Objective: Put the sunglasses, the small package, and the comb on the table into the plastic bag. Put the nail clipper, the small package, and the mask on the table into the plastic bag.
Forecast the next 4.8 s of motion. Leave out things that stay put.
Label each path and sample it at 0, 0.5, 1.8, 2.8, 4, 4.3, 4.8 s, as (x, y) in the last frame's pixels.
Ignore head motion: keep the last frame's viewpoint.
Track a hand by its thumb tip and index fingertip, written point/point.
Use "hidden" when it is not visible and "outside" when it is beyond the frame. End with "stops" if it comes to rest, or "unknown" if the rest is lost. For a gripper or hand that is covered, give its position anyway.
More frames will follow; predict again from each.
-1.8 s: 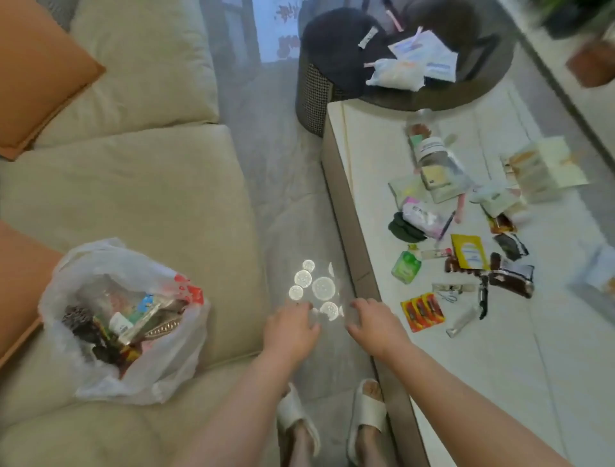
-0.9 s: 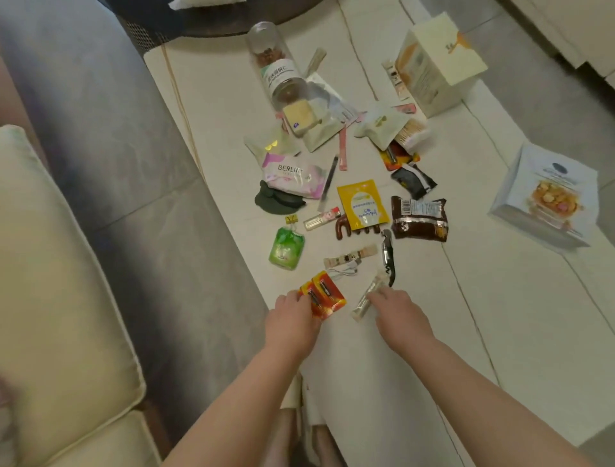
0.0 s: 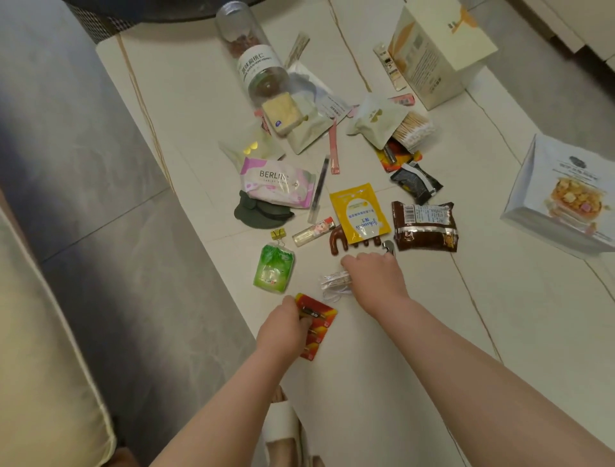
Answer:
red and yellow battery pack: (313, 325) (281, 328) outside outside hidden hidden hidden
white stick sachet: (336, 284) (327, 260) outside hidden hidden hidden hidden
beige printed stick sachet: (340, 276) (326, 253) outside outside hidden hidden hidden
black and silver corkscrew: (388, 248) (388, 248) (388, 248) (388, 248) (388, 248) (390, 270) (391, 264)
left hand: (306, 310)/(299, 312) (269, 309)/(268, 312) outside outside (320, 358)/(305, 333) (289, 288)/(277, 270) (279, 274)/(259, 256)
right hand: (357, 273)/(346, 261) (338, 269)/(338, 263) outside outside (415, 341)/(416, 319) (397, 296)/(401, 292) (393, 271)/(400, 269)

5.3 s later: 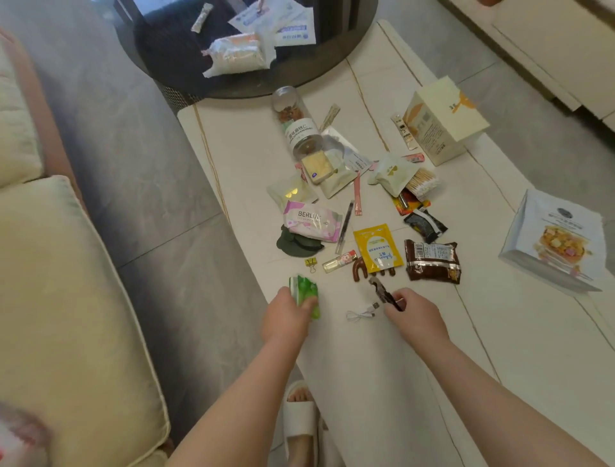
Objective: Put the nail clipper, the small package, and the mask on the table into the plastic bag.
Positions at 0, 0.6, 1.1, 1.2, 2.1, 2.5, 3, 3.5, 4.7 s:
small green packet: (306, 296) (151, 371) outside outside outside stops
black and silver corkscrew: (385, 295) (224, 351) outside outside outside stops
short white USB cable: (362, 313) (362, 313) (362, 313) (362, 313) (362, 313) (362, 313) (362, 313) (362, 313) (382, 272)
left hand: (314, 294)/(298, 302) (125, 406)/(118, 404) outside outside outside outside (203, 407)/(202, 387) (333, 342)/(321, 330) (331, 258)/(326, 254)
right hand: (388, 302)/(389, 297) (207, 367)/(231, 375) outside outside outside (11, 464)/(33, 424) (256, 395)/(269, 374) (390, 346)/(394, 333) (382, 274)/(383, 273)

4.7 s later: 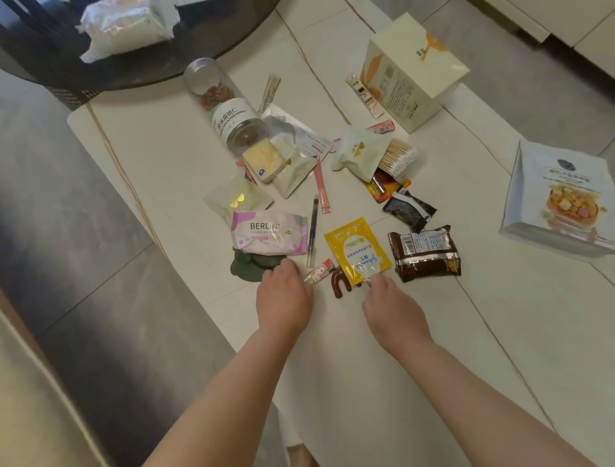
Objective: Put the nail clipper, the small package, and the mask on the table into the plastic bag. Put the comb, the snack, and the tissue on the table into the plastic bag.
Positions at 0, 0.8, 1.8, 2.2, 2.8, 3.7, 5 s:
short white USB cable: (369, 282) (357, 249) outside outside outside hidden hidden
small tube with red end: (319, 272) (310, 266) outside outside hidden hidden hidden
yellow sachet: (357, 251) (345, 254) outside outside outside outside outside
brown wide-tooth comb: (346, 281) (346, 281) (346, 281) (346, 281) (346, 281) (346, 281) (372, 267)
left hand: (301, 278)/(295, 273) (315, 276)/(304, 281) outside outside outside outside (366, 274)/(360, 264)
right hand: (369, 288)/(369, 283) (352, 257)/(364, 250) outside outside outside outside (427, 270)/(430, 244)

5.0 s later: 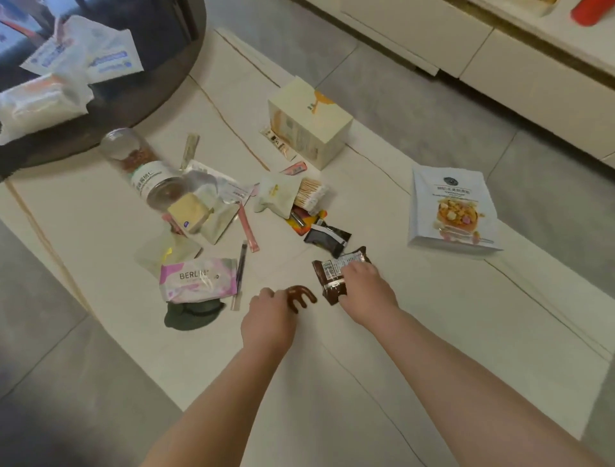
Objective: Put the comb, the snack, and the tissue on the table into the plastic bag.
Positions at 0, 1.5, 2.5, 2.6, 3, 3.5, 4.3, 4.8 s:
brown wide-tooth comb: (296, 297) (210, 290) outside outside outside outside hidden hidden
brown snack packet: (343, 273) (268, 280) outside outside outside outside outside outside
left hand: (289, 305)/(286, 295) (216, 278)/(204, 293) outside outside unknown
right hand: (342, 292)/(344, 267) (253, 262)/(262, 261) outside outside outside outside outside outside

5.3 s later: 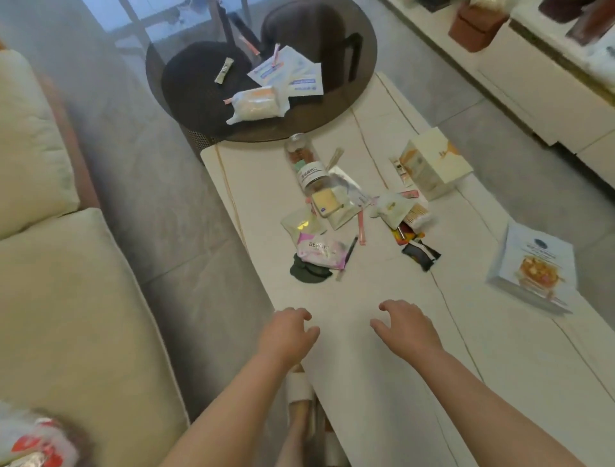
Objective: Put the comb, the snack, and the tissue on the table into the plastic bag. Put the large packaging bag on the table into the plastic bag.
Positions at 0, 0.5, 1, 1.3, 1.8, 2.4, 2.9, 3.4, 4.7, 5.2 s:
pink and white tissue pack: (322, 250) (322, 250) (319, 256) (328, 261) (310, 306) outside outside outside hidden hidden
small black packet: (421, 254) (419, 252) (401, 252) (384, 278) (347, 293) (111, 422) outside outside hidden hidden
left hand: (317, 322)/(309, 310) (328, 262)/(333, 242) (327, 259)/(326, 236) (327, 257)/(326, 254) (304, 291)/(291, 291) outside/(50, 459) outside outside (342, 358)/(330, 349) (452, 315)/(437, 307)
right hand: (372, 315)/(380, 301) (394, 270)/(403, 250) (403, 269)/(403, 243) (388, 289)/(389, 270) (346, 303)/(351, 279) (128, 425)/(121, 394) outside outside (375, 353)/(376, 331) (488, 326)/(490, 317)

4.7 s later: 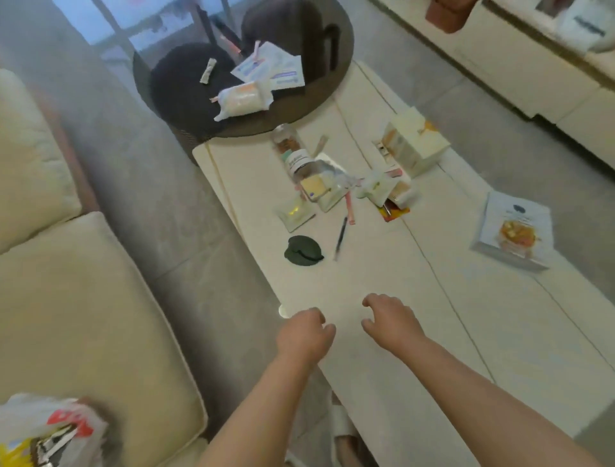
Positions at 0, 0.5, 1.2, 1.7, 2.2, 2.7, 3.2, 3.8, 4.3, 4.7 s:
large white oatmeal pouch: (516, 231) (516, 231) (511, 230) (480, 253) (464, 260) (442, 260) (370, 251) (128, 363) outside outside
silver nail clipper: hidden hidden (509, 247) (509, 247) (452, 273) (444, 275) (388, 267) (165, 335) outside outside
left hand: (332, 319)/(322, 315) (433, 277)/(421, 272) (493, 243)/(490, 238) (455, 257)/(445, 255) (447, 264)/(436, 262) (430, 260)/(420, 259) (350, 264)/(340, 262) (91, 391)/(114, 379) outside outside
right hand: (363, 313)/(364, 295) (466, 283)/(469, 276) (505, 257)/(528, 249) (491, 279)/(490, 280) (460, 268)/(465, 273) (440, 280)/(454, 279) (385, 279)/(403, 277) (146, 352)/(149, 348) outside outside

